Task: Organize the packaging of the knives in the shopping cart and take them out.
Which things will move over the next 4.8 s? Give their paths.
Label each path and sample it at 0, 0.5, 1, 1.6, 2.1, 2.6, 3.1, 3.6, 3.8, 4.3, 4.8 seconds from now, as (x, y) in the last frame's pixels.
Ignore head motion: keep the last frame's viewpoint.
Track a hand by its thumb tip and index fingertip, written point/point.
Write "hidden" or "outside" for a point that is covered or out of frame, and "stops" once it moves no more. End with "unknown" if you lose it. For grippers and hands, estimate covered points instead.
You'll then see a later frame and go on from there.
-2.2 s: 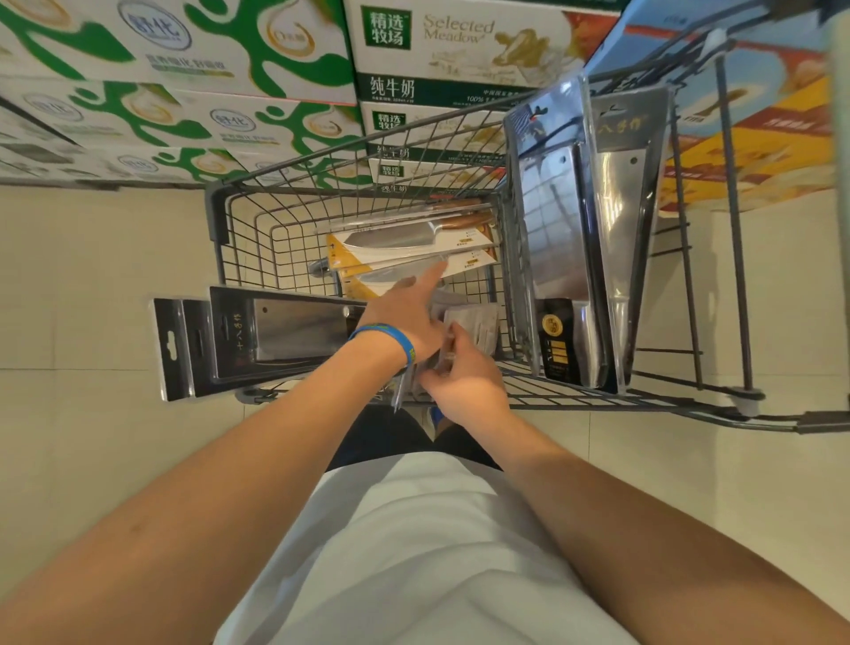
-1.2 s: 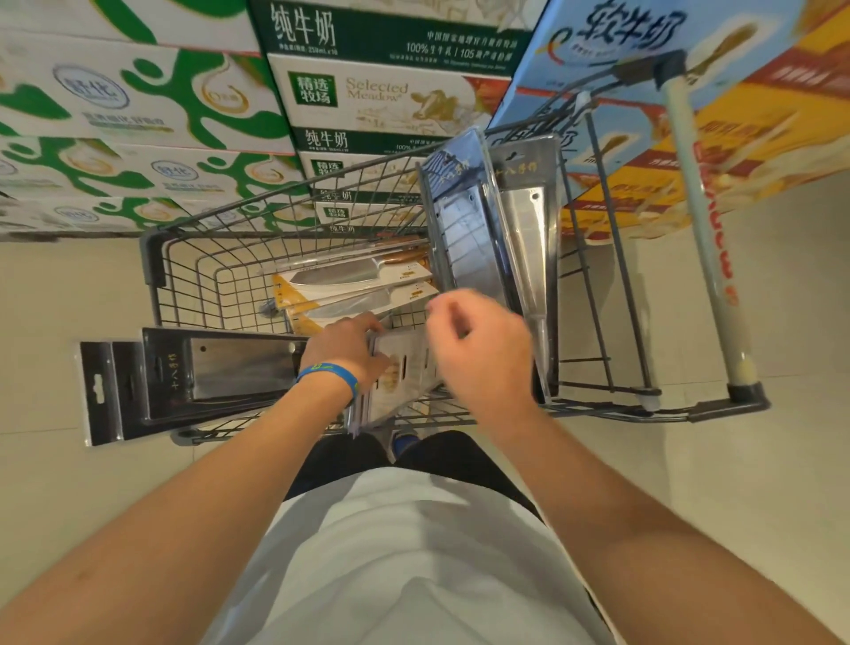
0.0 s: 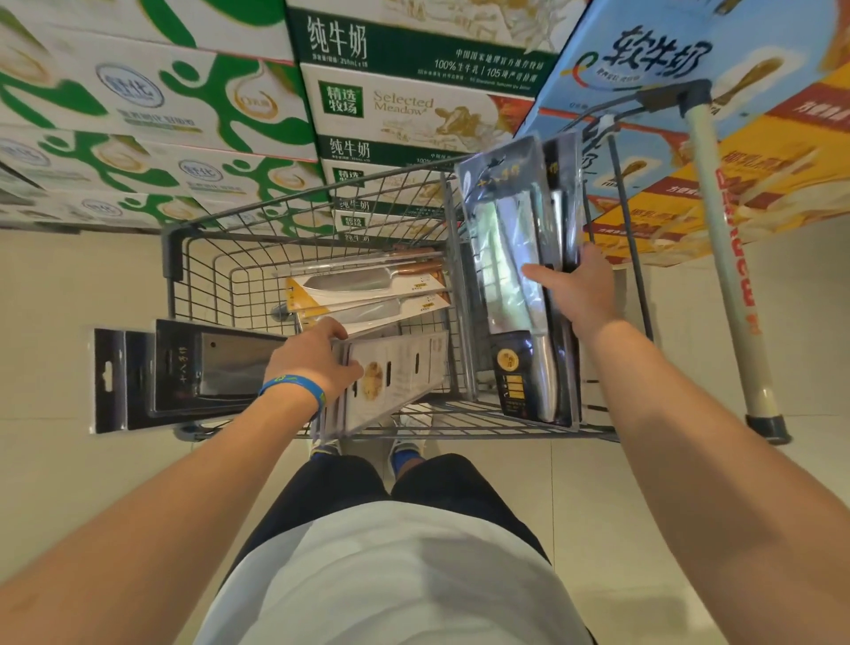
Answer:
bundle of packaged steel cleavers: (522, 279) (660, 131) hidden (300, 346) (389, 363) (397, 371) (429, 364) (460, 358) (498, 359) (493, 375) (534, 363)
stack of black knife packages with white backs: (382, 376) (386, 380) (386, 385) (327, 400) (346, 388) (333, 402) (352, 400) (405, 408) (445, 401) (434, 384) (410, 374)
folding cart child seat with dark flap: (465, 313) (465, 313) (465, 313) (465, 313) (465, 313) (465, 313) (515, 298) (519, 285) stops
left hand: (355, 358)/(340, 332) (359, 358)/(347, 332) (360, 358)/(350, 339) (303, 345)/(305, 340) (374, 319)/(372, 322) (369, 352)/(356, 329) (376, 352)/(362, 326) (419, 347)/(403, 330) (476, 323)/(450, 329) (454, 330)/(432, 324) (396, 336)/(404, 324)
right hand: (526, 267)/(555, 255) (611, 181)/(656, 161) outside (348, 384)/(353, 337) (383, 400)/(408, 362) (476, 370)/(512, 321) (500, 351)/(509, 335) (427, 307)/(421, 333) (457, 315)/(447, 340) (472, 338)/(465, 358) (497, 344)/(500, 347)

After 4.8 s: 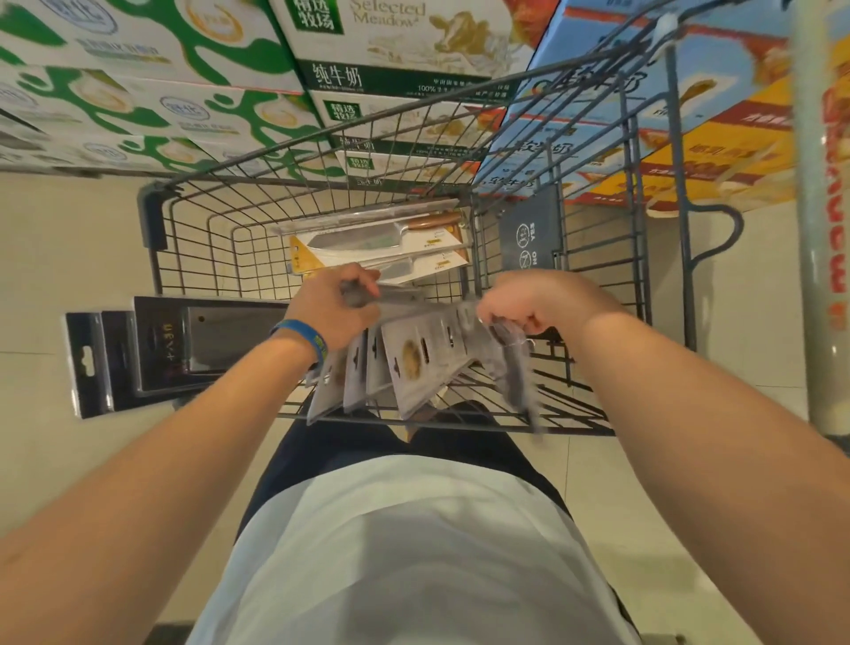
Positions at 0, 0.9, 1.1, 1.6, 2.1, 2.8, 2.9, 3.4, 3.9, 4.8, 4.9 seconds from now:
bundle of packaged steel cleavers: (507, 362) (536, 336) (474, 365) stops
stack of black knife packages with white backs: (385, 352) (460, 341) (469, 337) (467, 347) (460, 349) (452, 356) (454, 359) (458, 357) (456, 350) (451, 347) (448, 347)
left hand: (371, 310)/(379, 297) (520, 365)/(500, 307) (521, 365)/(502, 306) (492, 327)/(483, 303) (462, 328)/(463, 308) (454, 314)/(449, 309) (454, 318)/(446, 310) (446, 311)/(437, 302) (443, 312)/(433, 302) (400, 304)/(396, 318) (384, 302)/(390, 312)
right hand: (493, 318)/(495, 322) (518, 295)/(516, 297) (516, 272)/(520, 281) (534, 274)/(537, 292) (503, 312)/(531, 307) (461, 327)/(484, 332) (466, 331)/(491, 333) (456, 282)/(482, 280) (460, 286)/(500, 283) (451, 196)/(484, 221) (437, 207)/(461, 230)

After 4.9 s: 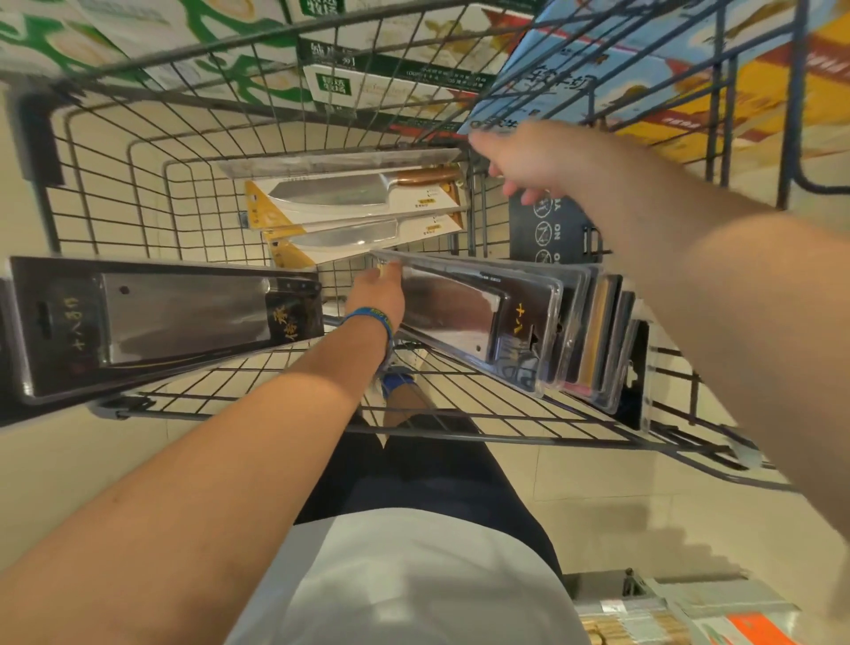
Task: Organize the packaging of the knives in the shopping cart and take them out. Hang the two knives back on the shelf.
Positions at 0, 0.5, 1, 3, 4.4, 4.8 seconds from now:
stack of black knife packages with white backs: (465, 317) (492, 295) (492, 295) (492, 295) (492, 295) hidden
left hand: (384, 260)/(388, 273) (321, 232)/(338, 244) (315, 204)/(340, 225) unknown
right hand: (466, 136)/(486, 171) (363, 207)/(354, 213) (360, 150)/(353, 168) unknown

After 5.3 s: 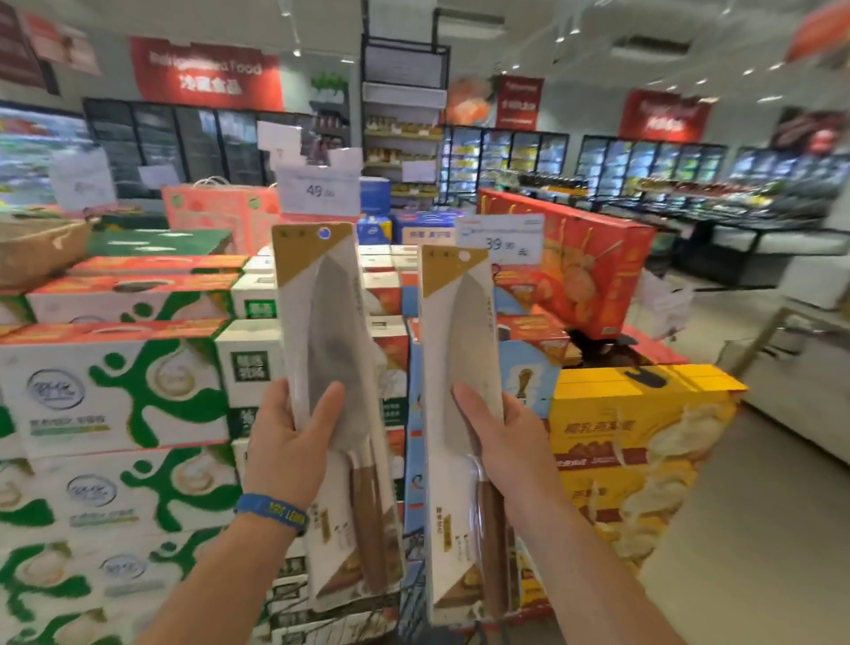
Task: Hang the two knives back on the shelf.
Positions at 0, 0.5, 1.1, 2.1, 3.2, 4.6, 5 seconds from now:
wood-handled knife in yellow-white package: (339, 412) (453, 467) hidden hidden hidden hidden hidden
wood-handled knife in yellow-white package: (465, 432) (625, 546) hidden hidden hidden hidden hidden
left hand: (331, 387)/(324, 379) (466, 438)/(465, 434) unknown
right hand: (455, 386)/(453, 401) (645, 496)/(638, 524) unknown

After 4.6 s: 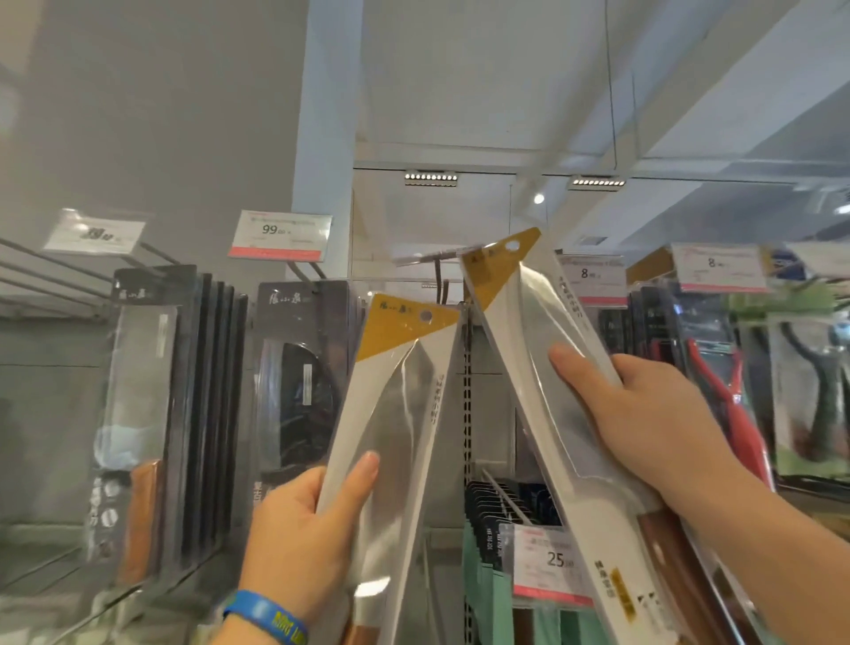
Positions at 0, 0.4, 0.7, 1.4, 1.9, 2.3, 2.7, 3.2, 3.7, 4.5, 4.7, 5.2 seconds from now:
wood-handled knife in yellow-white package: (385, 485) (400, 451) (407, 452) (403, 463) (393, 460) (392, 457) (395, 458) (388, 457) (416, 417) (426, 445) stops
wood-handled knife in yellow-white package: (591, 446) (579, 415) (576, 431) (572, 444) (570, 439) (568, 437) (555, 433) (557, 433) (549, 443) (492, 461) (483, 449) (475, 464)
left hand: (370, 462)/(337, 521) (409, 382)/(379, 437) (405, 385)/(381, 439) (418, 386)/(398, 439) (402, 378)/(389, 428) (399, 373)/(378, 429) (402, 377)/(384, 433) (393, 370)/(376, 428) (429, 367)/(391, 347) (429, 218)/(418, 223) (428, 218)/(416, 225) (428, 224)/(415, 233)
right hand: (563, 342)/(575, 403) (550, 303)/(563, 359) (550, 303)/(560, 361) (545, 321)/(549, 368) (542, 312)/(550, 364) (544, 310)/(546, 362) (538, 311)/(538, 362) (534, 313)/(538, 363) (534, 325)/(536, 377) (489, 375)/(502, 426) (469, 359)/(487, 397) (471, 364)/(470, 408)

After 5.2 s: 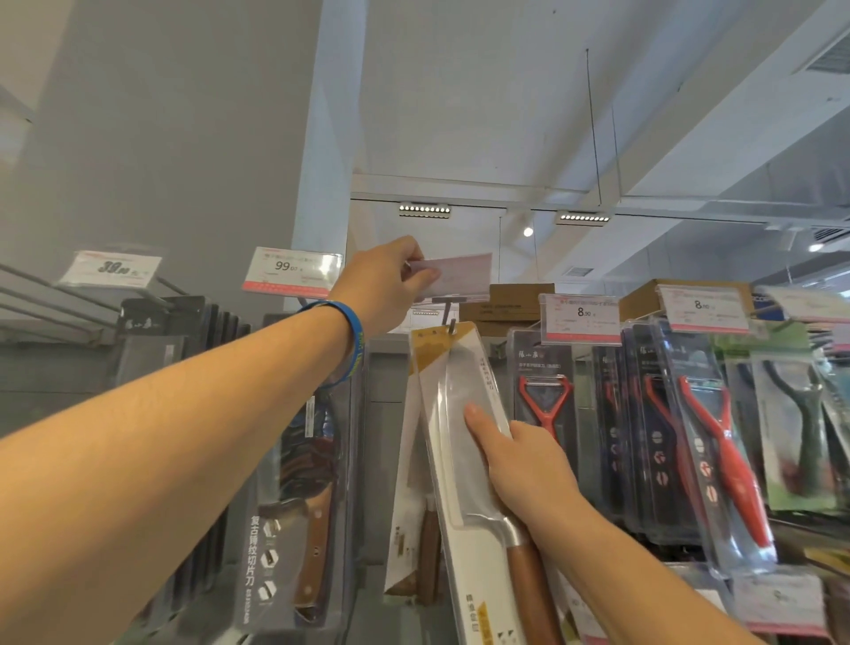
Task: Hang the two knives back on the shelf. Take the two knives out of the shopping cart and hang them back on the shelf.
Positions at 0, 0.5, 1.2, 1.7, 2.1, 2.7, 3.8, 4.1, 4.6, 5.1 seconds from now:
wood-handled knife in yellow-white package: (478, 499) (471, 494) (450, 486) (463, 474) (463, 474) hidden hidden hidden hidden hidden
left hand: (434, 264)/(421, 271) (436, 263)/(422, 270) (437, 299)/(419, 307) (418, 371)/(419, 367) outside unknown
right hand: (475, 399)/(473, 442) (460, 398)/(461, 447) (441, 424)/(455, 447) (493, 413)/(494, 453) outside unknown

